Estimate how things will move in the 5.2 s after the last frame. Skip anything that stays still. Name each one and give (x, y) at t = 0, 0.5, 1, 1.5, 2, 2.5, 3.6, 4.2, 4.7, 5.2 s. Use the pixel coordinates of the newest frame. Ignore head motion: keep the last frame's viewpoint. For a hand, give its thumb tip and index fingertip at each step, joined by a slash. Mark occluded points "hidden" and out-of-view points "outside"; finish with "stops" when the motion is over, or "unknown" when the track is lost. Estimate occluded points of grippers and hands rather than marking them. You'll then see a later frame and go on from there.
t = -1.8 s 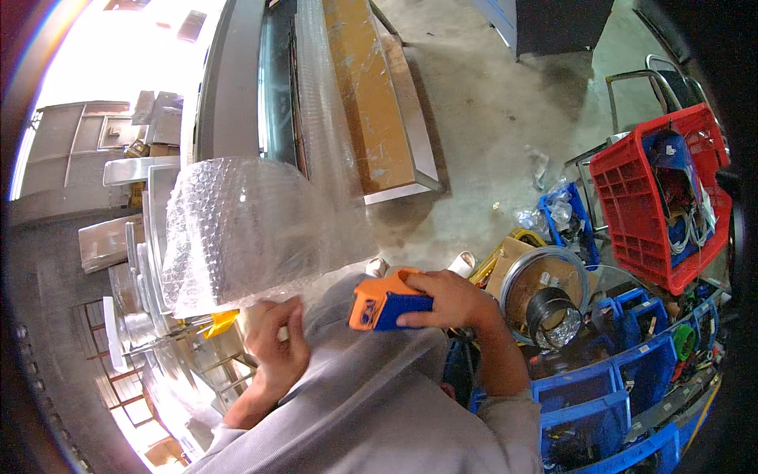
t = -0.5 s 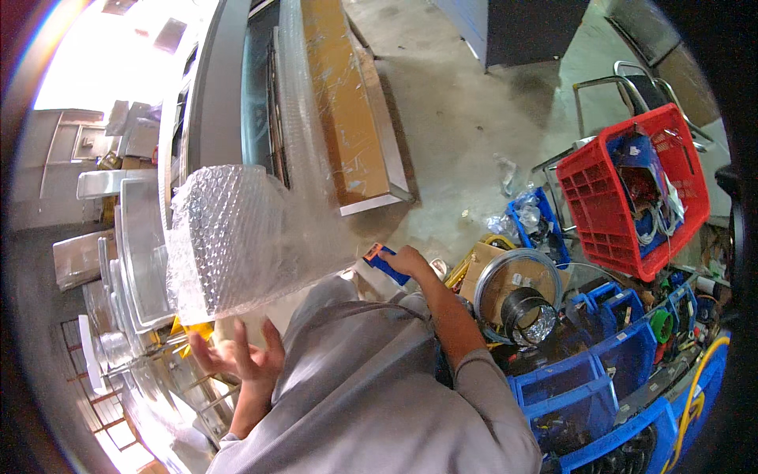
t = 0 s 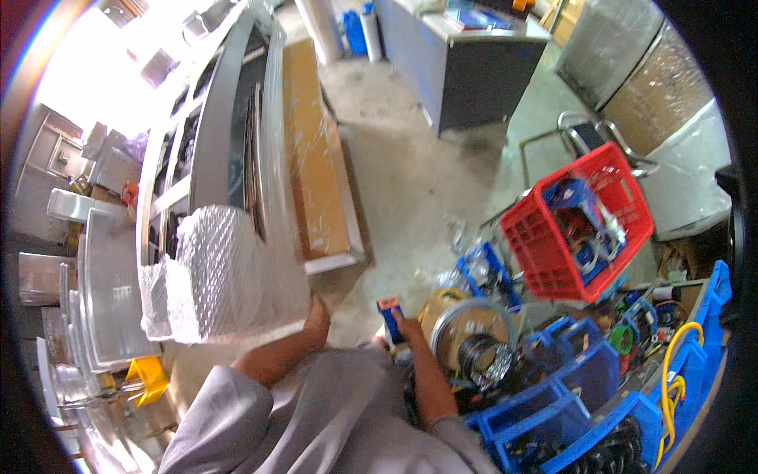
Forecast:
orange and blue tape dispenser: (392, 320) (412, 310) (416, 240) (370, 157) (386, 101) (335, 66) (325, 97) (316, 105) (316, 101) (317, 89)
bubble wrap sheet: (243, 261) (243, 261) (243, 261) (243, 261) (243, 261) (264, 98) (275, 111) (274, 106) stops
left hand: (318, 322)/(318, 305) (370, 325)/(366, 308) (383, 305)/(386, 287) (366, 233)/(366, 236) (279, 95)/(261, 94) (266, 103)/(266, 113) (287, 101)/(286, 111) (288, 97)/(286, 106) (294, 97)/(291, 104) (292, 102)/(287, 107)
right hand: (389, 310)/(400, 323) (415, 301)/(410, 315) (417, 231)/(412, 246) (366, 152)/(374, 165) (384, 97)/(392, 109) (339, 65)/(341, 62) (321, 82)/(314, 101) (313, 102)/(309, 112) (313, 97)/(307, 108) (320, 81)/(315, 94)

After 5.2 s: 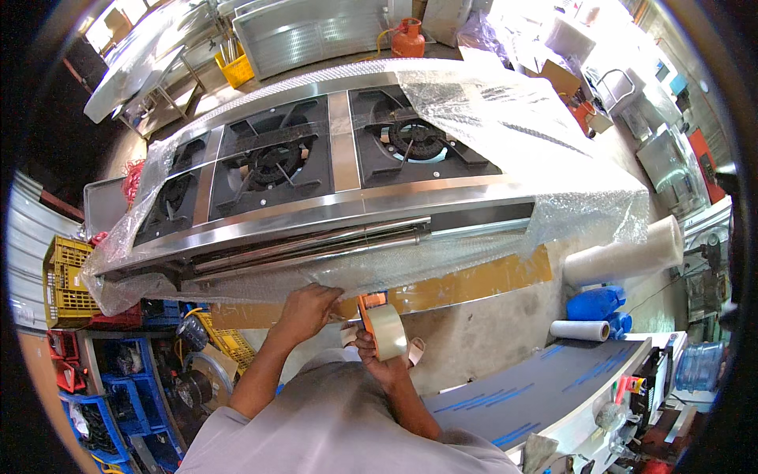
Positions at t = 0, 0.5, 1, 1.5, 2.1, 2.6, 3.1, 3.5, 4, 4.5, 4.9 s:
orange and blue tape dispenser: (381, 326) (407, 352) (409, 384) (403, 374) (400, 331) (393, 327) (392, 280) (378, 252) (445, 299) (485, 343) (433, 348)
left hand: (335, 303)/(338, 293) (345, 308)/(349, 294) (369, 368)/(372, 334) (398, 366)/(429, 340) (398, 305)/(427, 263) (386, 371)/(338, 310) (391, 330)/(326, 207) (371, 315)/(325, 181) (335, 326)/(322, 256) (362, 283)/(364, 238) (369, 262)/(367, 254)
right hand: (400, 329)/(369, 324) (423, 350)/(395, 346) (433, 383)/(389, 374) (424, 370)/(385, 363) (377, 304)/(376, 283) (369, 271)/(398, 259) (341, 214)/(377, 202) (303, 173)/(360, 156) (397, 158)/(460, 158) (510, 254)/(514, 246) (424, 302)/(450, 274)

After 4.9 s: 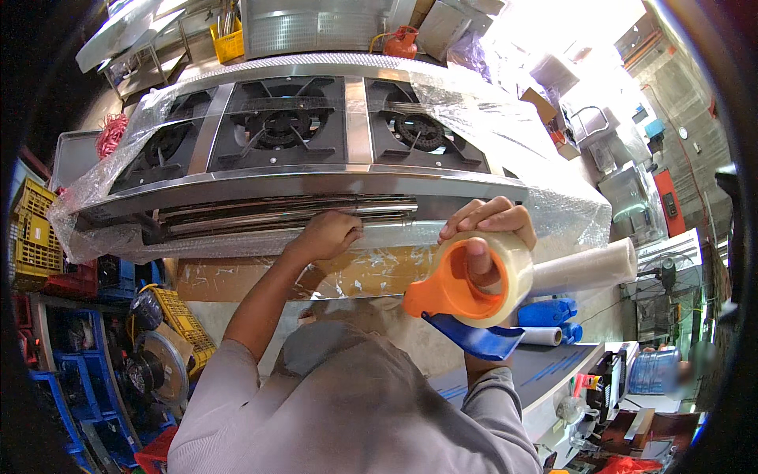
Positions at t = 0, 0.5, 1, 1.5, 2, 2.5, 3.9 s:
orange and blue tape dispenser: (471, 288) (409, 253) (407, 246) (415, 237) (416, 231) (416, 230) (435, 232)
bubble wrap sheet: (355, 239) (315, 240) (318, 242) (318, 244) (331, 240) (331, 240) (335, 234)
left hand: (360, 238)/(358, 231) (363, 251)/(361, 249) (364, 268)/(360, 259) (376, 254)/(364, 242) (379, 308)/(392, 291) (358, 263)/(372, 241) (367, 245)/(366, 244)
right hand: (473, 241)/(483, 227) (420, 224)/(442, 210) (420, 216)/(444, 203) (425, 197)/(443, 188) (411, 174)/(430, 174) (410, 178)/(430, 177) (431, 196)/(455, 183)

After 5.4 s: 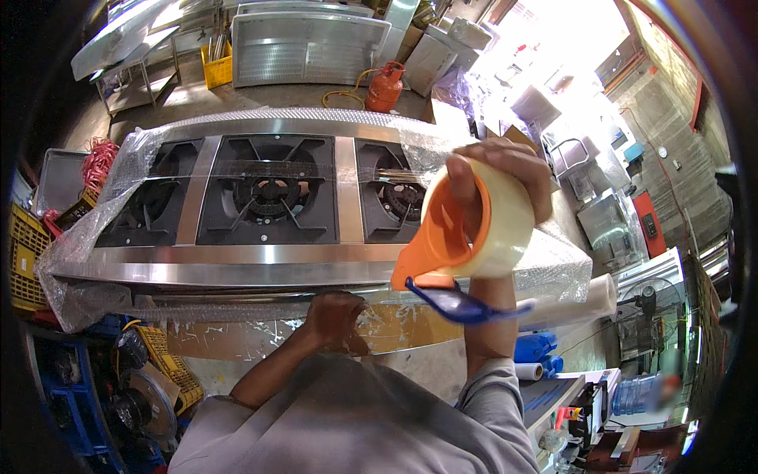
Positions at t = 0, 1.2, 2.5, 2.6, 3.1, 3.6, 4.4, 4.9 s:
orange and blue tape dispenser: (467, 231) (396, 206) (412, 258) (415, 254) (404, 280) (423, 287) (431, 243) (448, 215)
bubble wrap sheet: (332, 308) (343, 289) (515, 204) (517, 200) (518, 202) (516, 198) (330, 300) (336, 296)
left hand: (364, 309)/(358, 308) (386, 303)/(392, 290) (364, 282)/(364, 268) (363, 283)/(363, 268) (358, 290)/(356, 276) (361, 302)/(357, 287) (391, 296)/(397, 282) (392, 308)/(398, 293)
right hand: (450, 158)/(494, 155) (354, 166)/(373, 144) (413, 350)/(406, 331) (414, 346)/(406, 331) (419, 359)/(407, 353) (429, 359)/(429, 354) (464, 299)/(470, 278) (438, 259)/(442, 252)

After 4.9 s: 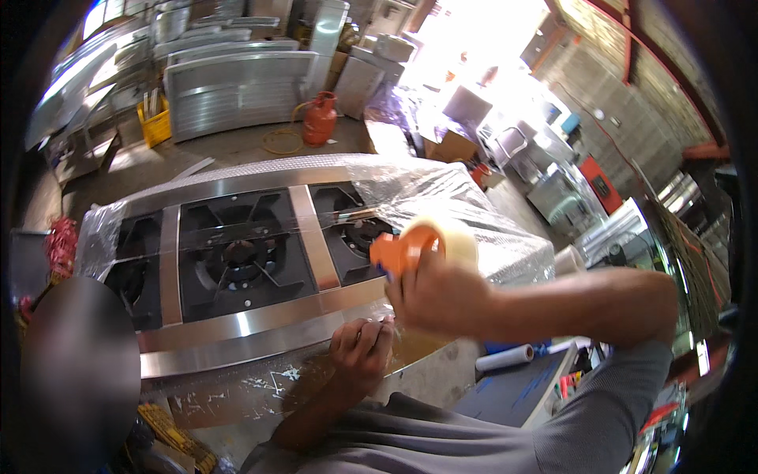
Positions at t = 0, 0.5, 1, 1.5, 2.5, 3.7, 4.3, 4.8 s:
orange and blue tape dispenser: (422, 251) (481, 238) (513, 350) (431, 396) (428, 423) (339, 445) (432, 467) (536, 451)
bubble wrap sheet: (338, 344) (382, 329) (348, 335) (459, 275) stops
left hand: (386, 341)/(390, 327) (382, 328)/(384, 313) (383, 376)/(399, 364) (295, 358)/(312, 338) (319, 391)/(314, 371) (279, 440)/(277, 429) (374, 404)/(366, 403) (432, 423)/(428, 419)
right hand: (421, 292)/(423, 285) (467, 250)/(491, 243) (540, 350)/(520, 348) (448, 396)/(430, 394) (440, 419)/(430, 417) (344, 448)/(339, 446) (419, 473)/(420, 468) (524, 451)/(528, 457)

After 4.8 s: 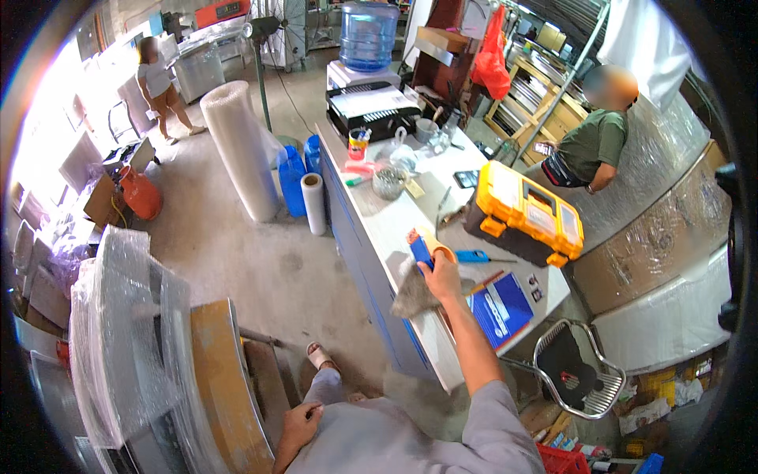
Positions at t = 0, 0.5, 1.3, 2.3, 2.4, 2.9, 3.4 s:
large roll of bubble wrap: (243, 150) (243, 150) (240, 141) (216, 164) (217, 166) (196, 167) (178, 192)
left hand: (321, 408)/(318, 404) (251, 280)/(252, 281) (232, 108)/(231, 107) (174, 160)/(192, 138) (172, 165)/(190, 141) (169, 152)/(178, 144) (137, 187)/(156, 166)
right hand: (419, 266)/(433, 260) (390, 253)/(398, 252) (235, 144)/(259, 127) (186, 198)/(195, 193) (177, 206)/(185, 201) (139, 224)/(147, 223) (108, 243)/(111, 245)

